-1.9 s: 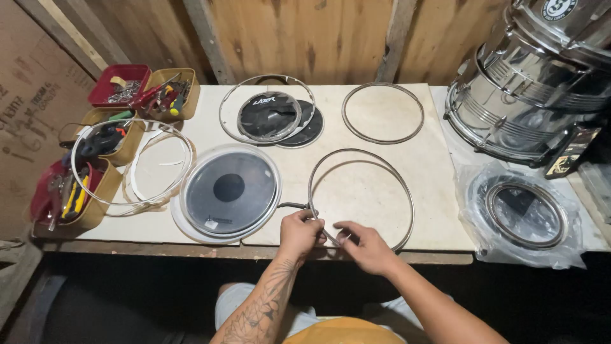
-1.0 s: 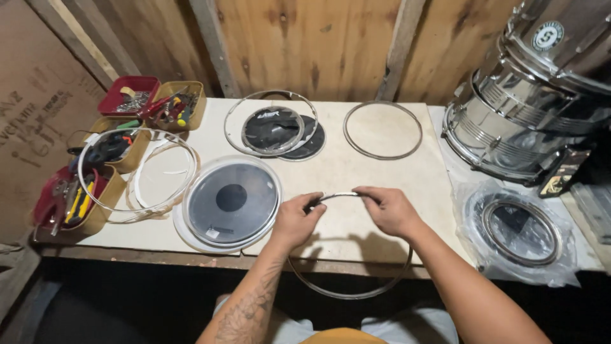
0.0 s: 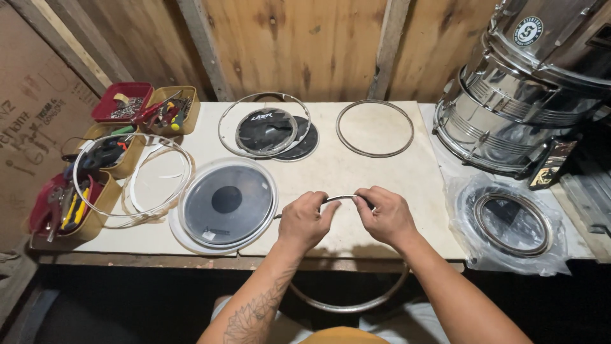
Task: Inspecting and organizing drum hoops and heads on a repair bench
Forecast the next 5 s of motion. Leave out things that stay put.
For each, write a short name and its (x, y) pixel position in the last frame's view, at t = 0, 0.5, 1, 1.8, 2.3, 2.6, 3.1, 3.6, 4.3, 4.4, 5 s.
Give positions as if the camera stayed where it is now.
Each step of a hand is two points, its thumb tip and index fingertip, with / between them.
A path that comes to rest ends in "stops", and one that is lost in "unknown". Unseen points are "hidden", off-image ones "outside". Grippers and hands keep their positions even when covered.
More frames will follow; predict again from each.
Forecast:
large metal drum hoop: (346, 253) (350, 238) (370, 223) (374, 239) (380, 235) (385, 239) (390, 243) (386, 252) (385, 251) (384, 251) (400, 233)
smaller dark metal hoop: (375, 128) (375, 128) (375, 128) (375, 128) (373, 128) (371, 149) (368, 174) stops
left hand: (337, 204)/(326, 202) (337, 200)/(326, 189) (321, 265)/(319, 248) (343, 164)/(344, 160) (350, 154)/(349, 150) (350, 169)/(344, 173) (336, 187)/(324, 190) (323, 188)/(321, 189) (329, 190)/(321, 188) (331, 188)/(324, 184) (367, 221)/(365, 213)
right hand: (356, 197)/(354, 196) (362, 194)/(357, 190) (410, 179)/(410, 175) (398, 190)/(398, 189) (399, 189)/(398, 188) (403, 191)/(401, 189) (413, 188)/(414, 187) (404, 195)/(405, 194) (403, 196)/(403, 194) (402, 197)/(403, 195) (438, 187)/(438, 187)

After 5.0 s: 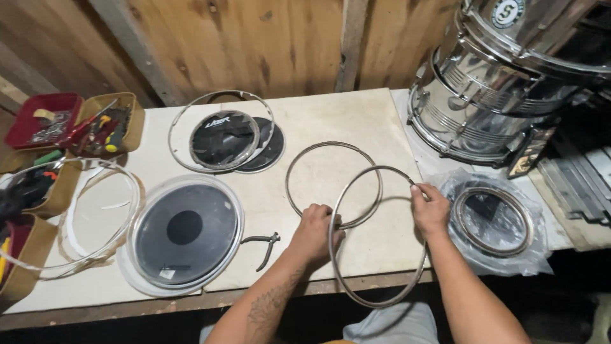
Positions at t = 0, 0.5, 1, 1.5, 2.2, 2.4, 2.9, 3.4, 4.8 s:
large metal drum hoop: (378, 236) (358, 236) (346, 239) (346, 238) (344, 231) (343, 229) (342, 229) (342, 228) (342, 263)
left hand: (341, 234)/(339, 225) (344, 231)/(342, 229) (345, 230)/(343, 227) (346, 230)/(345, 229) (295, 208)/(293, 214) (295, 200)/(284, 209) (290, 201)/(287, 203) (287, 202)/(287, 203) (284, 201)/(282, 200)
right hand: (415, 185)/(414, 183) (394, 189)/(394, 187) (374, 195)/(383, 194) (380, 197)/(384, 192) (377, 195)/(384, 189) (379, 195)/(384, 189) (377, 197)/(382, 190) (376, 199)/(381, 191) (365, 211)/(379, 206)

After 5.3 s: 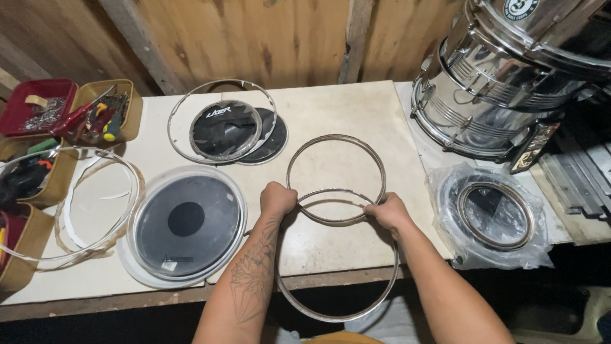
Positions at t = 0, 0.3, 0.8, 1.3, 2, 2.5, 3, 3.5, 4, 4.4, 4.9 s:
large metal drum hoop: (337, 255) (335, 252) (334, 247) (333, 241) (332, 243) (332, 243) (336, 243) (338, 242) (343, 250) (344, 249) (347, 254)
smaller dark metal hoop: (336, 180) (337, 179) (337, 182) (337, 181) (334, 184) (333, 186) (334, 192) (334, 191) (336, 200) (336, 200) (337, 204)
left hand: (290, 195)/(285, 196) (290, 195)/(284, 196) (283, 186)/(280, 186) (291, 188)/(287, 191) (283, 178)/(279, 183) (287, 177)/(284, 182) (284, 173)/(280, 177) (286, 173)/(283, 179) (289, 170)/(285, 176) (291, 169)/(287, 176) (297, 168)/(291, 173)
right hand: (364, 210)/(370, 206) (368, 210)/(375, 202) (371, 210)/(377, 200) (372, 208)/(378, 198) (372, 209)/(377, 198) (374, 209)/(377, 196) (372, 212)/(374, 197) (376, 207)/(378, 193) (377, 211)/(379, 196) stops

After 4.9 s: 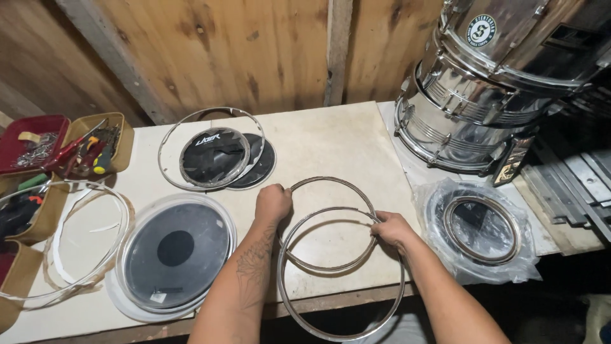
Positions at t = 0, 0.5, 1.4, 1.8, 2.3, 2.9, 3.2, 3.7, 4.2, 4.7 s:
large metal drum hoop: (342, 273) (343, 274) (347, 275) (348, 270) (357, 267) (379, 262) (379, 258) (375, 270) stops
smaller dark metal hoop: (329, 224) (330, 225) (330, 227) (331, 223) (337, 224) (350, 221) (352, 222) (348, 228) (350, 230) (344, 228)
red-handled pliers: hidden hidden hidden hidden hidden outside outside outside (102, 257) (217, 219)
left hand: (287, 190)/(282, 194) (287, 191)/(282, 197) (282, 197)/(277, 200) (292, 225)/(288, 229) (280, 253)/(262, 232) (278, 275)/(268, 241) (86, 247)/(79, 241) outside outside (199, 244)/(212, 234)
right hand: (369, 231)/(369, 214) (374, 229)/(374, 213) (374, 230)/(374, 214) (374, 229)/(373, 214) (379, 225)/(380, 210) (396, 218)/(386, 205) (396, 219)/(390, 209) (395, 222)/(392, 208) (394, 224)/(394, 205) (389, 223)/(389, 204)

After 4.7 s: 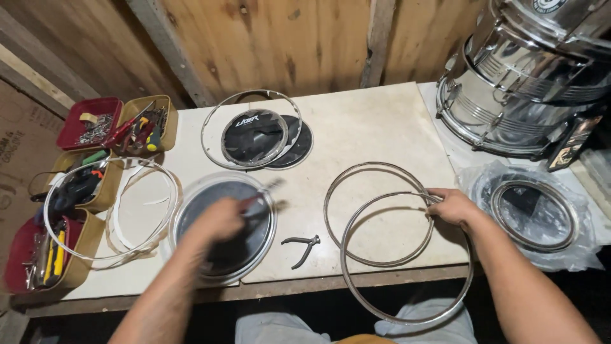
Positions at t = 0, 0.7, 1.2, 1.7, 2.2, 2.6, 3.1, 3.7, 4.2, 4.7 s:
large metal drum hoop: (407, 259) (405, 255) (404, 255) (405, 258) (386, 248) (380, 249) (380, 250) (387, 250) (412, 237) (411, 197)
smaller dark metal hoop: (378, 214) (376, 212) (375, 213) (378, 208) (371, 194) stops
red-handled pliers: (256, 199) (298, 202) (301, 203) (298, 211) (335, 269) (358, 263) (353, 270) (204, 237) (42, 260) hidden
left hand: (239, 222)/(250, 214) (283, 216)/(280, 213) (285, 215)/(281, 212) (287, 236)/(279, 231) (328, 298)/(327, 296) (356, 288)/(360, 287) (338, 304)/(351, 299) (213, 256)/(215, 248) (77, 257)/(68, 263) (72, 245)/(52, 248)
right hand: (427, 210)/(426, 191) (425, 207)/(424, 188) (424, 209)/(423, 188) (424, 211)/(426, 194) (416, 207)/(418, 192) (412, 210)/(417, 194) (407, 205)/(418, 197) (416, 206)/(417, 200) (461, 202)/(453, 194) (478, 180)/(476, 182)

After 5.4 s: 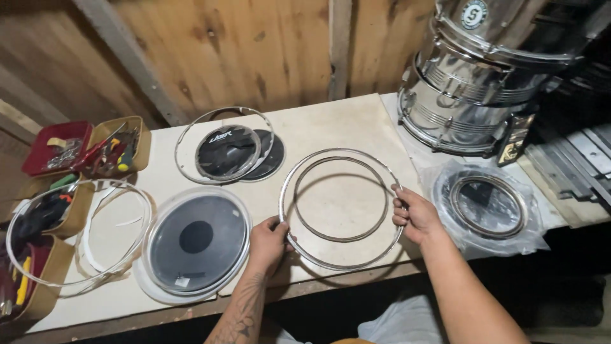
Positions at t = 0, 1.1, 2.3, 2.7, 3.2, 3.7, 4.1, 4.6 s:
large metal drum hoop: (342, 208) (347, 217) (350, 238) (347, 243) (345, 244) (349, 251) (343, 247) (333, 226)
left hand: (286, 223)/(286, 221) (290, 231)/(279, 219) (286, 244)/(282, 238) (275, 236)/(279, 238) (273, 236)/(273, 236) (270, 230)/(272, 230) (265, 237)/(268, 224) (259, 235)/(259, 222)
right hand: (397, 189)/(392, 186) (401, 184)/(400, 180) (411, 198)/(410, 196) (405, 196)/(399, 198) (407, 200)/(404, 198) (407, 202)/(399, 207) (420, 199)/(404, 197) (411, 213)/(400, 203)

